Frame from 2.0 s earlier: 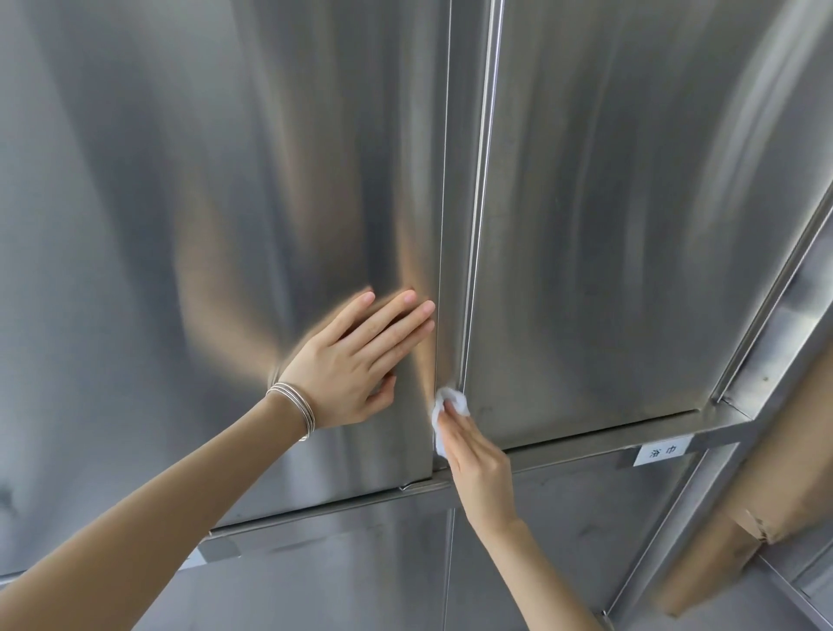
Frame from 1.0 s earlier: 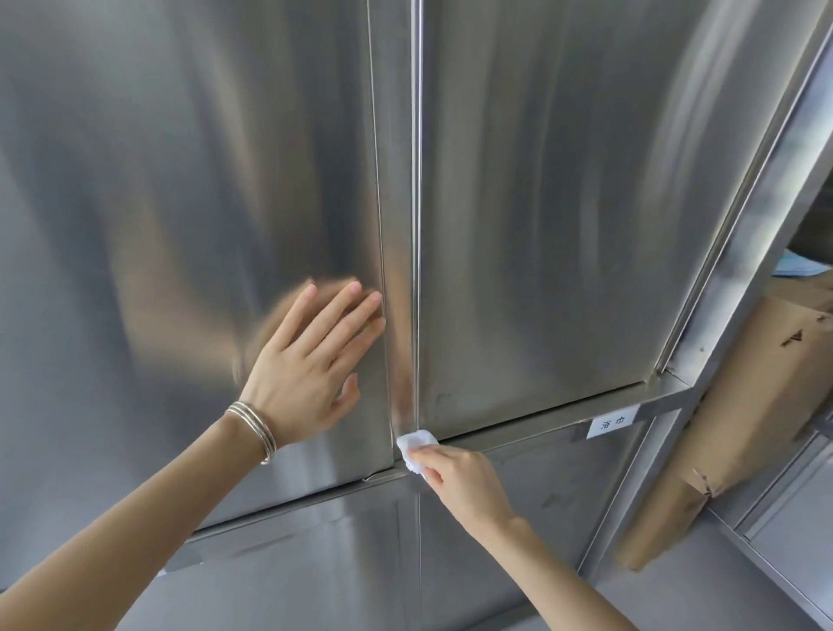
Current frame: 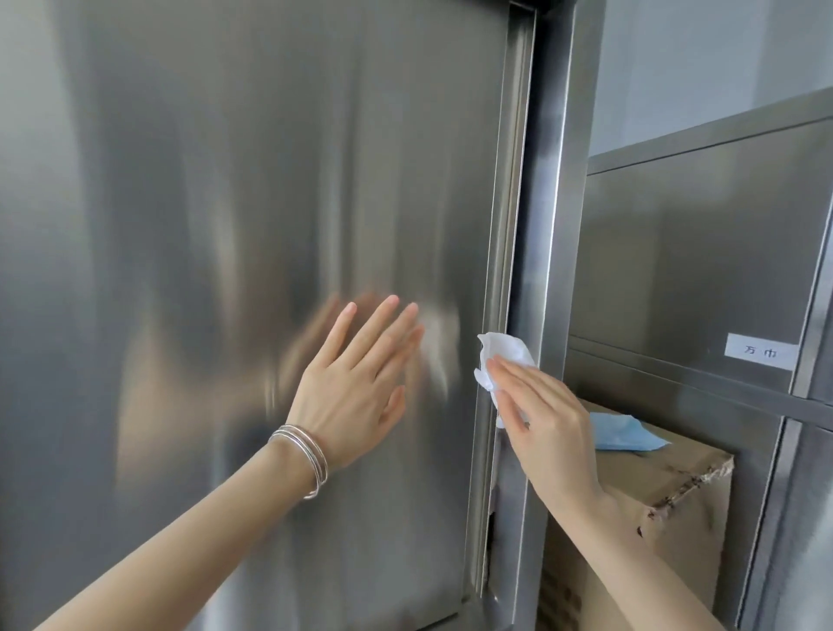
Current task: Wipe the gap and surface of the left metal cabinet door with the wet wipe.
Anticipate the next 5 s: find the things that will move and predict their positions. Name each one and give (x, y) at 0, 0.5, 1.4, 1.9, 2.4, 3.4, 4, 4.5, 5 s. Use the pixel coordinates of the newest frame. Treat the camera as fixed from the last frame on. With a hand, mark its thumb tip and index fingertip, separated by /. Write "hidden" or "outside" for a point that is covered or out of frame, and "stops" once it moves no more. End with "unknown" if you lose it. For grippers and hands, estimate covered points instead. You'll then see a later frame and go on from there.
white wet wipe: (502, 362) (510, 212) (512, 118) (516, 73) (515, 74) (509, 83) (507, 92) (500, 109) (480, 273)
left hand: (393, 380)/(407, 326) (411, 268)/(411, 210) (412, 269)/(417, 208) (410, 270)/(417, 209) (412, 271)/(419, 208) (412, 271)/(418, 208) (412, 269)/(417, 208) stops
right hand: (508, 384)/(496, 361) (506, 259)/(496, 222) (505, 151)/(502, 91) (473, 92)/(502, 44) (469, 98)/(504, 46) (455, 94)/(507, 37) (456, 108)/(503, 50) (458, 108)/(502, 63) (483, 291)/(486, 235)

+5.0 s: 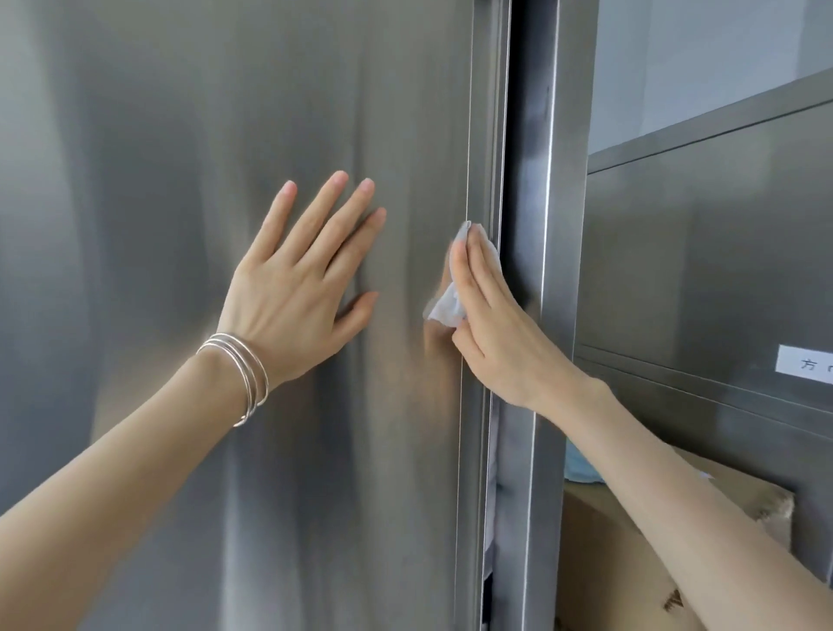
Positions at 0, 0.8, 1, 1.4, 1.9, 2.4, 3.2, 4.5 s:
white wet wipe: (456, 286) (458, 439) (456, 468) (457, 484) (464, 541) (457, 525) (464, 576) outside
left hand: (364, 279)/(366, 204) (375, 411)/(388, 340) (376, 411)/(388, 339) (375, 414)/(390, 342) (362, 529)/(400, 462) (364, 524)/(399, 458) (366, 525)/(399, 460) (378, 520)/(414, 455)
right hand: (460, 310)/(461, 238) (481, 456)/(472, 395) (485, 498)/(475, 443) (472, 484)/(457, 470) (480, 525)/(468, 534) (456, 540)/(464, 504) (476, 576)/(469, 613) outside

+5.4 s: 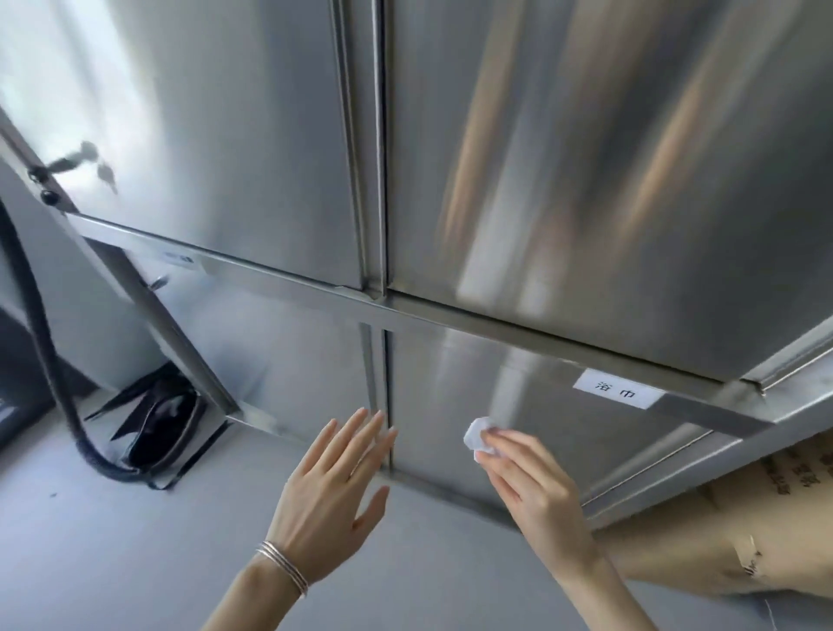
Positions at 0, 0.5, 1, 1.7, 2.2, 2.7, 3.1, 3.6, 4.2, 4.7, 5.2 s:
white wet wipe: (479, 436) (233, 485) (177, 392) (81, 306) (42, 269) (112, 253) (125, 262) (141, 282) (168, 315) (177, 338) (184, 349)
left hand: (386, 484)/(393, 432) (97, 535)/(128, 486) (36, 419)/(64, 396) outside/(3, 296) outside/(12, 265) (99, 277)/(100, 248) (101, 262)/(90, 240) (96, 263)/(90, 240) (133, 284)/(136, 272) (136, 286)/(137, 273) (151, 306)/(153, 299)
right hand: (492, 453)/(486, 448) (233, 508)/(236, 507) (172, 405)/(181, 410) (73, 311)/(86, 323) (40, 279)/(39, 278) (117, 256)/(113, 242) (127, 274)/(131, 267) (149, 295)/(143, 291) (166, 321)/(171, 319) (176, 341)/(179, 342) (184, 350)/(187, 351)

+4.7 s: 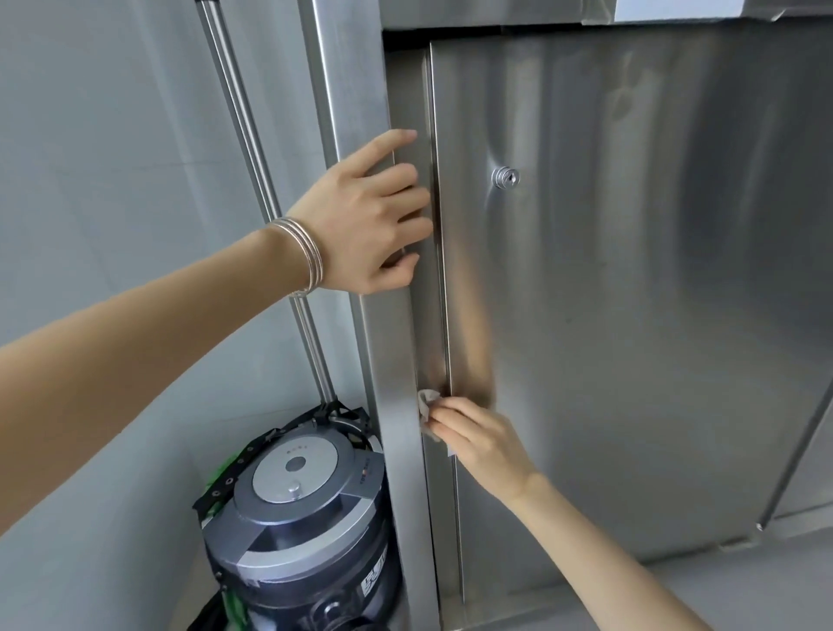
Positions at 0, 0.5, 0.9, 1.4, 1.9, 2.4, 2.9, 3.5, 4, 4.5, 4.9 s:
white wet wipe: (428, 409) (429, 441) (432, 465) (435, 509) (434, 471) (436, 490) (439, 507) (441, 526) (441, 528) (442, 530) (445, 565)
left hand: (412, 238)/(386, 224) (412, 310)/(391, 308) (412, 312)/(394, 314) (414, 360)/(398, 357) (423, 411)/(406, 403) stops
right hand: (434, 412)/(433, 419) (439, 439)/(433, 448) (442, 467)/(437, 477) (447, 502)/(440, 511) (437, 478)/(435, 476) (445, 488)/(435, 486) (451, 505)/(441, 499) (446, 515)/(439, 516) (444, 515)/(443, 522) (447, 512)/(444, 523) (450, 558)/(454, 578)

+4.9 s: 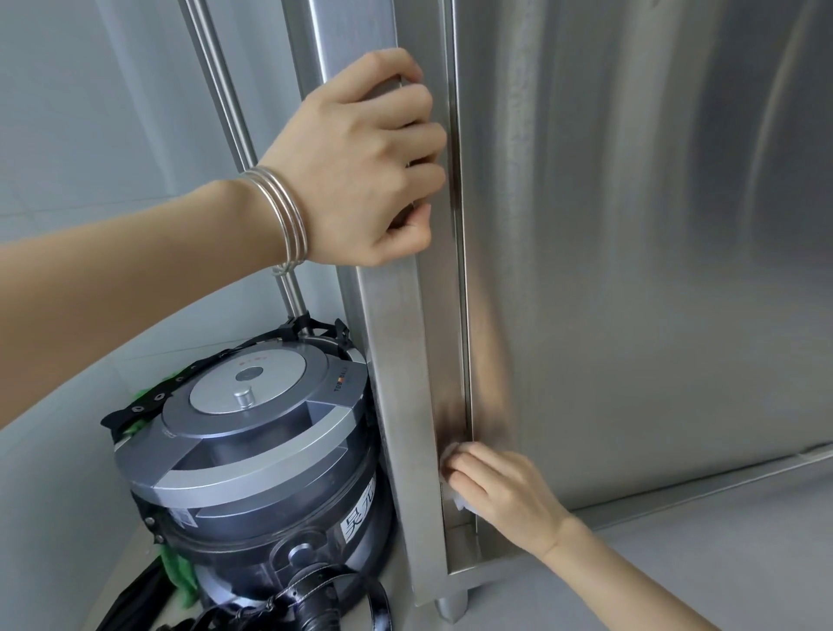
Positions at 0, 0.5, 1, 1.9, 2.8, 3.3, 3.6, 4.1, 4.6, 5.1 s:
white wet wipe: (453, 471) (453, 494) (461, 515) outside outside outside outside outside outside outside
left hand: (420, 178)/(392, 172) (436, 393)/(410, 382) (442, 387)/(413, 377) outside outside outside outside outside outside outside
right hand: (461, 460)/(467, 488) (458, 482)/(471, 516) (463, 541)/(476, 556) outside outside outside outside outside outside outside

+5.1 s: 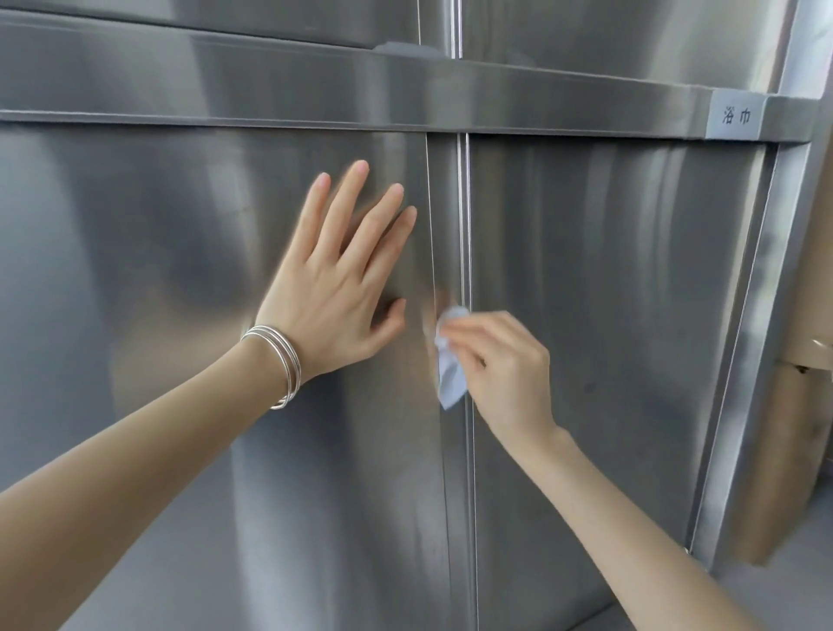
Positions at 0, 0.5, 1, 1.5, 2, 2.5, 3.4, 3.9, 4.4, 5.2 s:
white wet wipe: (450, 358) (456, 437) (459, 546) (458, 529) (456, 565) outside outside outside (659, 551) (790, 272)
left hand: (395, 288)/(397, 200) (393, 292)/(397, 210) (417, 470)/(440, 432) (421, 472)/(434, 430) (418, 471)/(436, 433) (436, 567)/(434, 538) (435, 559)/(432, 536) (434, 565)/(430, 536) (479, 580)/(483, 551) (723, 281)/(717, 233)
right hand: (471, 336)/(448, 336) (475, 415)/(453, 421) (472, 522)/(454, 533) (486, 498)/(457, 501) (472, 546)/(458, 539) (472, 625)/(463, 619) outside outside (677, 540)/(657, 537) (805, 263)/(798, 258)

